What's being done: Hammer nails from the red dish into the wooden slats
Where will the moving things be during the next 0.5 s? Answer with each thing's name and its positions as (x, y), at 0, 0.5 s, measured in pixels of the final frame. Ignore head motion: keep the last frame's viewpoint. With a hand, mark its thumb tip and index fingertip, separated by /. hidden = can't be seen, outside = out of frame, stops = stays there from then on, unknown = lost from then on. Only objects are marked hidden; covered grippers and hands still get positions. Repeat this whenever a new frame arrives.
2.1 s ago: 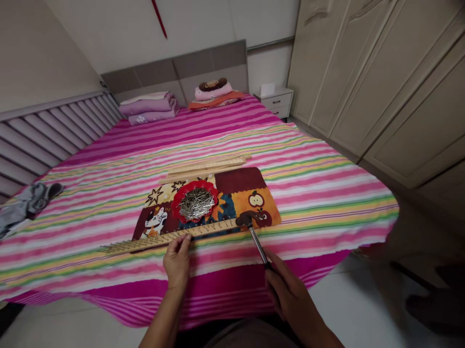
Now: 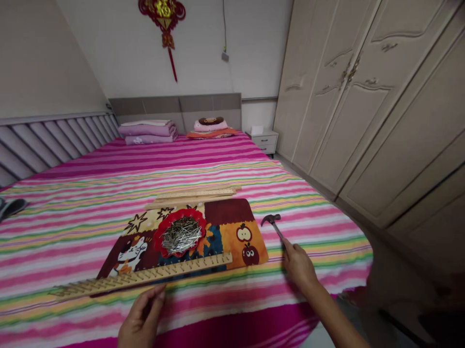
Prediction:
left hand: (162, 296)/(160, 289) (181, 341)/(183, 331)
right hand: (290, 251)/(281, 240) (257, 285)/(250, 273)

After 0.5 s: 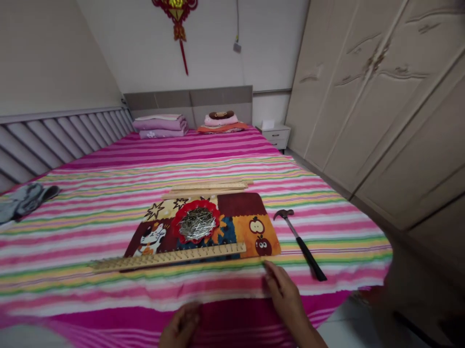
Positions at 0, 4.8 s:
wooden slat studded with nails: (173, 257) (145, 289)
left hand: (201, 315)/(201, 308) (144, 298)/(146, 296)
right hand: (271, 273)/(264, 262) (227, 250)/(218, 238)

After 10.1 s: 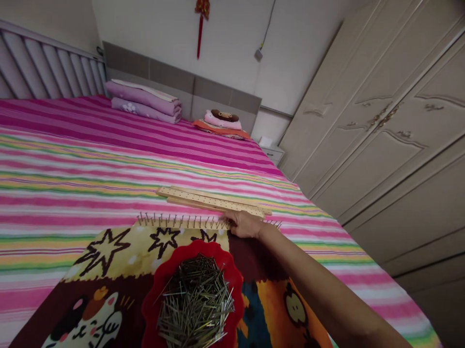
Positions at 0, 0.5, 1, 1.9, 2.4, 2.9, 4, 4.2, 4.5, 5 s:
claw hammer with black grip: hidden (357, 339) (357, 339) (357, 339) (356, 336) (352, 333) (345, 326) stops
small steel nail: hidden hidden hidden hidden hidden hidden hidden (218, 306) (241, 340) outside
right hand: (230, 228)/(220, 219) outside outside outside outside/(353, 333) (352, 344)/(349, 326) (348, 340)/(341, 319) (349, 341)/(341, 321) (350, 341)/(341, 321) (340, 334)/(339, 319)

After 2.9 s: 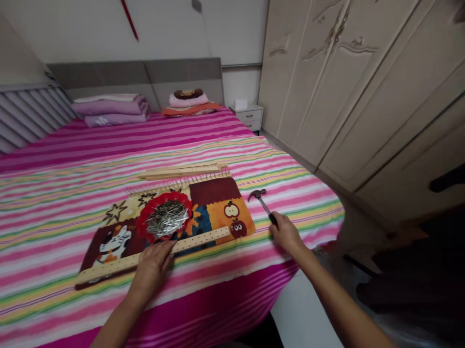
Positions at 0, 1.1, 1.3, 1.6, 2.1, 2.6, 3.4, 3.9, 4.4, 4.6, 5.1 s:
claw hammer with black grip: (270, 216) (269, 214) (268, 215) (269, 215) (268, 214) (274, 218) (266, 247) (251, 254) (247, 251) (258, 237) (265, 231)
small steel nail: hidden hidden (163, 212) (169, 217) (204, 231) (220, 226) (222, 229) (224, 230) (223, 230) (223, 230) hidden
left hand: (171, 253)/(175, 242) (167, 219)/(167, 223) (168, 212)/(165, 214) (174, 217)/(167, 213) (207, 232)/(203, 231) (223, 224)/(217, 226) (222, 226)/(221, 229) (223, 229)/(223, 232) (223, 229)/(224, 232) (222, 229)/(223, 230) (177, 217)/(177, 217)
right hand: (269, 221)/(271, 214) (270, 220)/(269, 212) (270, 220)/(268, 213) (270, 220)/(268, 213) (265, 219)/(267, 213) (271, 220)/(270, 215) (264, 252)/(260, 243) (255, 265)/(246, 241) (250, 259)/(240, 235) (257, 240)/(255, 225) (262, 228)/(263, 222)

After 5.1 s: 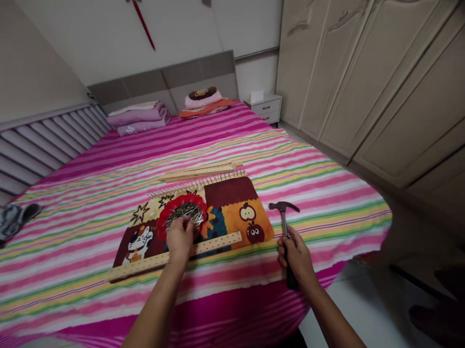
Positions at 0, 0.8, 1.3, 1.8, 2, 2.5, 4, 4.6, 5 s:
claw hammer with black grip: (286, 237) (286, 237) (287, 236) (286, 236) (286, 236) (286, 236) (256, 265) (266, 252) (288, 230)
small steel nail: hidden (187, 221) (207, 231) (222, 232) (227, 231) (231, 233) (231, 236) (233, 235) hidden
left hand: (192, 220)/(192, 219) (188, 219)/(184, 217) (210, 231)/(206, 229) (224, 231)/(220, 229) (229, 231)/(224, 228) (232, 231)/(230, 231) (232, 235)/(231, 242) (232, 234)/(233, 238) (212, 232)/(215, 230)
right hand: (282, 234)/(283, 226) (281, 234)/(284, 225) (282, 235)/(283, 225) (282, 236)/(283, 225) (283, 235)/(283, 224) (283, 236)/(284, 224) (260, 275)/(246, 247) (268, 259)/(258, 235) (286, 227)/(284, 218)

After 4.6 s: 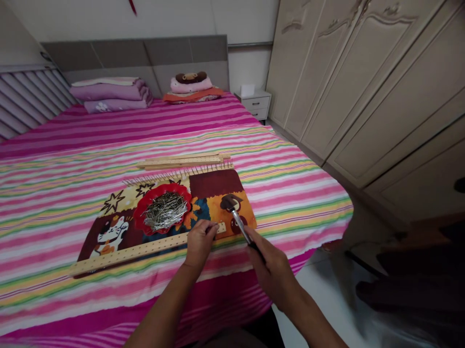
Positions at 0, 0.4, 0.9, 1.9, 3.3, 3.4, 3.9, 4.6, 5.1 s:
claw hammer with black grip: (249, 241) (270, 222) (269, 221) (269, 220) (268, 223) (265, 230) (235, 253) (265, 213) (264, 213)
small steel nail: hidden hidden hidden (185, 222) (211, 226) (212, 227) (209, 228) hidden hidden
left hand: (217, 225)/(217, 229) (196, 223)/(199, 221) (168, 214)/(170, 214) (184, 227)/(184, 219) (212, 226)/(212, 226) (212, 226)/(212, 227) (211, 227)/(210, 233) (190, 223)/(194, 221) (164, 213)/(164, 216)
right hand: (251, 248)/(243, 225) (268, 219)/(266, 210) (267, 220)/(266, 213) (268, 220)/(266, 213) (267, 227)/(265, 215) (264, 234)/(262, 219) (239, 263)/(226, 237) (265, 219)/(262, 206) (264, 220)/(261, 208)

